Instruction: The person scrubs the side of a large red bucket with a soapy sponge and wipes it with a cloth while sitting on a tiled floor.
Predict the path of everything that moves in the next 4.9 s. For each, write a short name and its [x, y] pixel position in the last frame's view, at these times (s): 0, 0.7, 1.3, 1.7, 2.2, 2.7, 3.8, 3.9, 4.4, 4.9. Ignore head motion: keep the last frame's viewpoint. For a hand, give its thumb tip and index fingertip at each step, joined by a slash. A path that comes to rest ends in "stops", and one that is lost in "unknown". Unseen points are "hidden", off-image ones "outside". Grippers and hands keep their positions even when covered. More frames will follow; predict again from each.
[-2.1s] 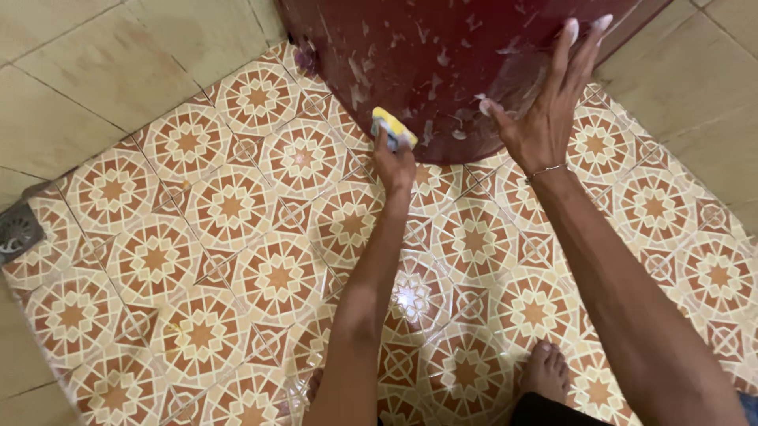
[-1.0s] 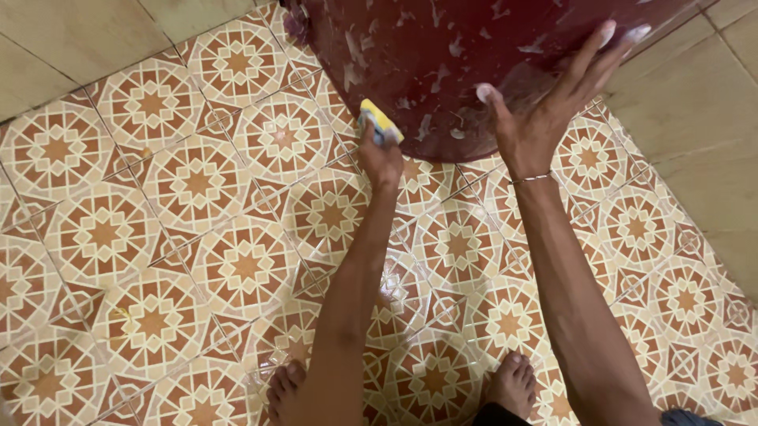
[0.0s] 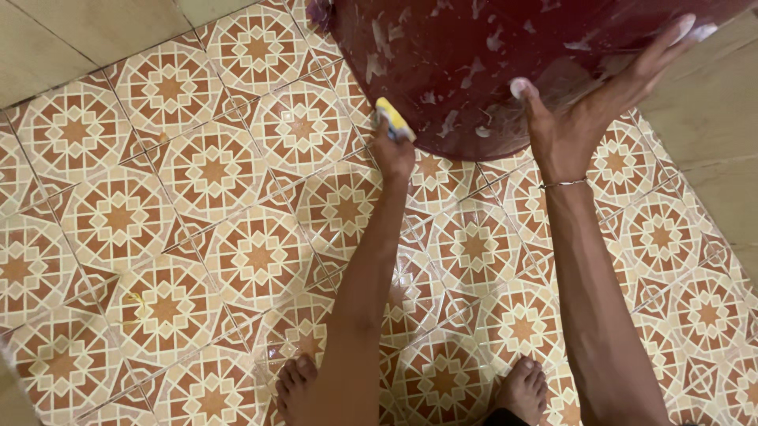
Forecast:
yellow and blue soapy sponge: [393, 120] [393, 123] [397, 120] [389, 109] [394, 98] [388, 91] [390, 91] [391, 91] [419, 123] [419, 121]
left hand: [399, 132]/[383, 115] [398, 133]/[381, 113] [407, 132]/[386, 110] [400, 120]/[378, 100] [406, 118]/[390, 94] [408, 106]/[383, 87] [402, 108]/[386, 85] [403, 114]/[388, 88] [433, 139]/[416, 114] [436, 135]/[419, 113]
right hand: [520, 101]/[667, 54] [521, 104]/[666, 61] [521, 105]/[659, 67] [514, 105]/[654, 58] [518, 104]/[655, 59] [517, 104]/[653, 59] [513, 103]/[652, 55] [514, 102]/[657, 53] [513, 101]/[653, 54] [510, 100]/[650, 51]

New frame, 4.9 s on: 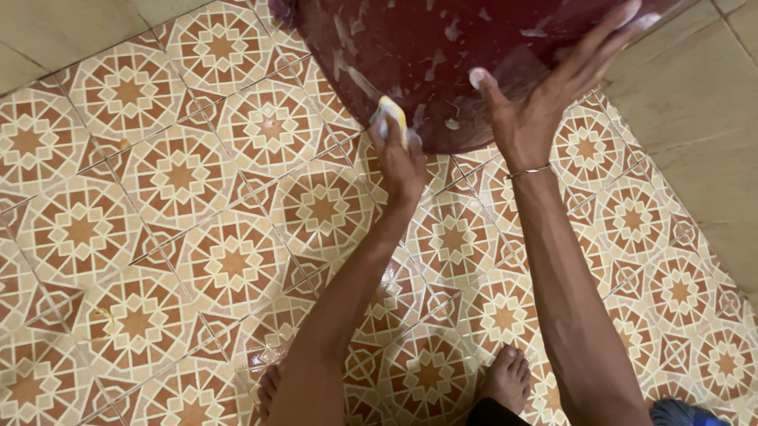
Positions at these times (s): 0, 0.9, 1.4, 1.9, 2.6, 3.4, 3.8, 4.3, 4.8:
yellow and blue soapy sponge: [392, 120] [391, 110] [399, 91] [400, 82] [389, 68] [410, 46] [398, 21] [424, 17] outside
left hand: [410, 134]/[391, 111] [410, 127]/[389, 97] [425, 113]/[402, 85] [422, 107]/[406, 75] [411, 100]/[399, 62] [423, 91]/[419, 47] [411, 62]/[408, 19] [424, 55]/[429, 15] [404, 52]/outside
right hand: [481, 95]/[617, 42] [483, 94]/[620, 40] [480, 92]/[615, 40] [480, 94]/[614, 41] [479, 93]/[615, 38] [479, 91]/[615, 42] [478, 90]/[612, 39] [477, 87]/[616, 33] [467, 82]/[617, 23]

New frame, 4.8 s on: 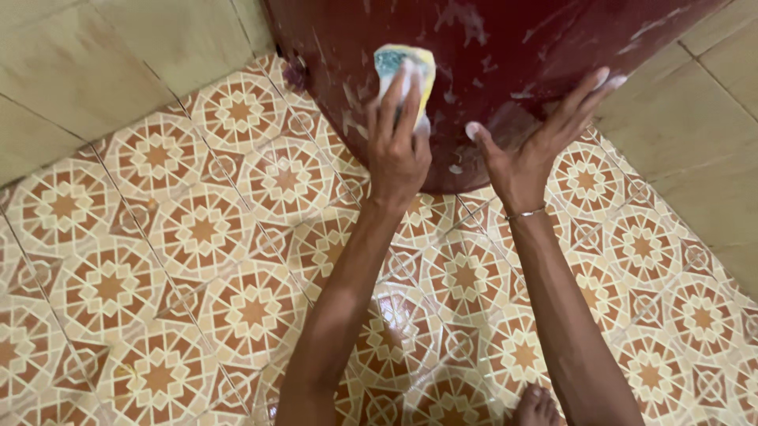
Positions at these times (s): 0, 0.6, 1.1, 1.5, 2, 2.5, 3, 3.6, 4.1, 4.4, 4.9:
yellow and blue soapy sponge: [405, 76] [365, 92] [368, 129] [370, 144] [363, 147] [359, 145] [359, 140] [363, 162] [354, 154] [351, 153] [359, 166]
left hand: [412, 117]/[416, 77] [380, 123]/[366, 88] [385, 149]/[364, 121] [386, 160]/[365, 137] [381, 157]/[361, 139] [365, 153]/[360, 139] [369, 151]/[352, 135] [371, 169]/[359, 157] [362, 162]/[349, 150] [357, 163]/[347, 150] [364, 178]/[355, 159]
right hand: [471, 140]/[600, 86] [458, 130]/[565, 113] [464, 129]/[566, 116] [463, 123]/[561, 110] [468, 136]/[563, 114] stops

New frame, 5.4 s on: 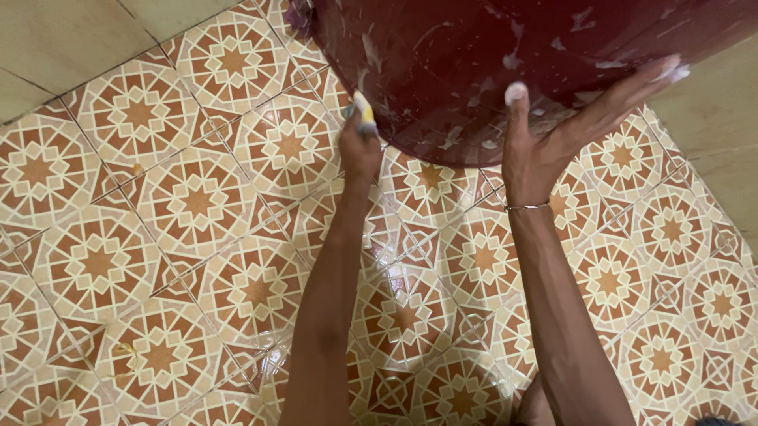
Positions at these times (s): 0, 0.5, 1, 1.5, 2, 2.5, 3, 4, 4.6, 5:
yellow and blue soapy sponge: [361, 110] [359, 109] [353, 95] [365, 107] [359, 98] [382, 128] [378, 129] [383, 137] [374, 131] [360, 116]
left hand: [369, 128]/[359, 106] [365, 122]/[356, 99] [362, 110]/[349, 88] [372, 119]/[360, 100] [368, 105]/[355, 90] [392, 131]/[374, 117] [390, 137]/[371, 119] [394, 141]/[377, 134] [384, 139]/[366, 121] [367, 120]/[351, 105]
right hand: [517, 115]/[643, 94] [515, 112]/[641, 94] [527, 115]/[633, 105] [536, 105]/[634, 114] [536, 111]/[632, 116] [519, 113]/[627, 104] [510, 121]/[629, 100] [504, 120]/[626, 97] stops

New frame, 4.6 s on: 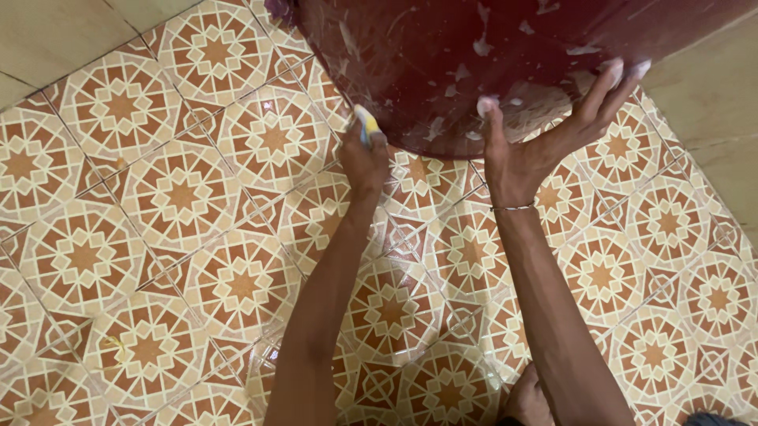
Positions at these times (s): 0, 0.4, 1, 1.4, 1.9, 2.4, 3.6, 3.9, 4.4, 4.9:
yellow and blue soapy sponge: [365, 123] [350, 108] [385, 132] [378, 123] [398, 128] [393, 124] [374, 103] [404, 125] [399, 127] [414, 132]
left hand: [375, 131]/[356, 113] [357, 112]/[341, 97] [397, 135]/[378, 120] [392, 127]/[370, 110] [414, 140]/[397, 119] [406, 135]/[391, 116] [389, 123]/[371, 97] [416, 142]/[406, 122] [411, 142]/[402, 123] [425, 148]/[422, 128]
right hand: [484, 110]/[608, 85] [486, 110]/[607, 88] [489, 110]/[612, 87] [489, 114]/[607, 86] [487, 112]/[605, 86] [480, 102]/[608, 82] [486, 107]/[617, 80] [486, 97]/[617, 77] [497, 111]/[605, 71] [501, 110]/[627, 65]

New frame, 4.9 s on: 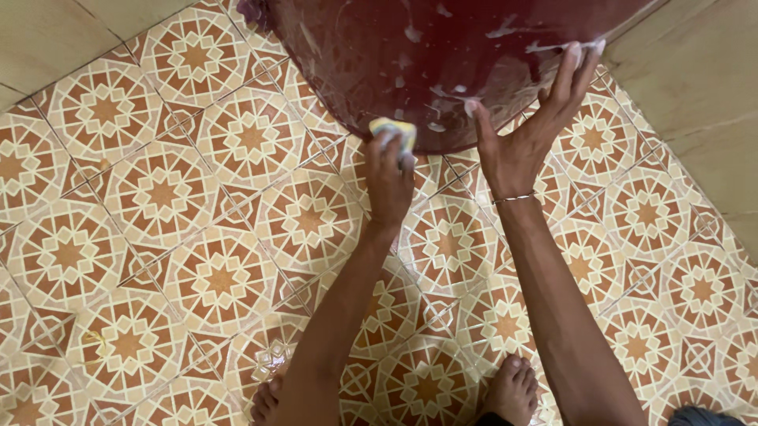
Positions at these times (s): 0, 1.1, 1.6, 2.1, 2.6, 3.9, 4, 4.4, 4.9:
yellow and blue soapy sponge: [393, 136] [415, 128] [414, 121] [418, 125] [420, 110] [425, 75] [426, 83] [435, 64] [434, 53]
left hand: [404, 151]/[400, 132] [425, 148]/[426, 131] [425, 143]/[426, 125] [428, 144]/[430, 124] [430, 135]/[431, 116] [439, 111]/[441, 89] [439, 111]/[445, 91] [446, 91]/[453, 72] [448, 81]/[452, 59]
right hand: [469, 109]/[575, 61] [471, 101]/[573, 59] [467, 103]/[569, 60] [466, 105]/[570, 61] [464, 105]/[572, 64] [495, 91]/[591, 48] [501, 86]/[598, 43] [506, 75]/[619, 26] [508, 81]/[615, 27]

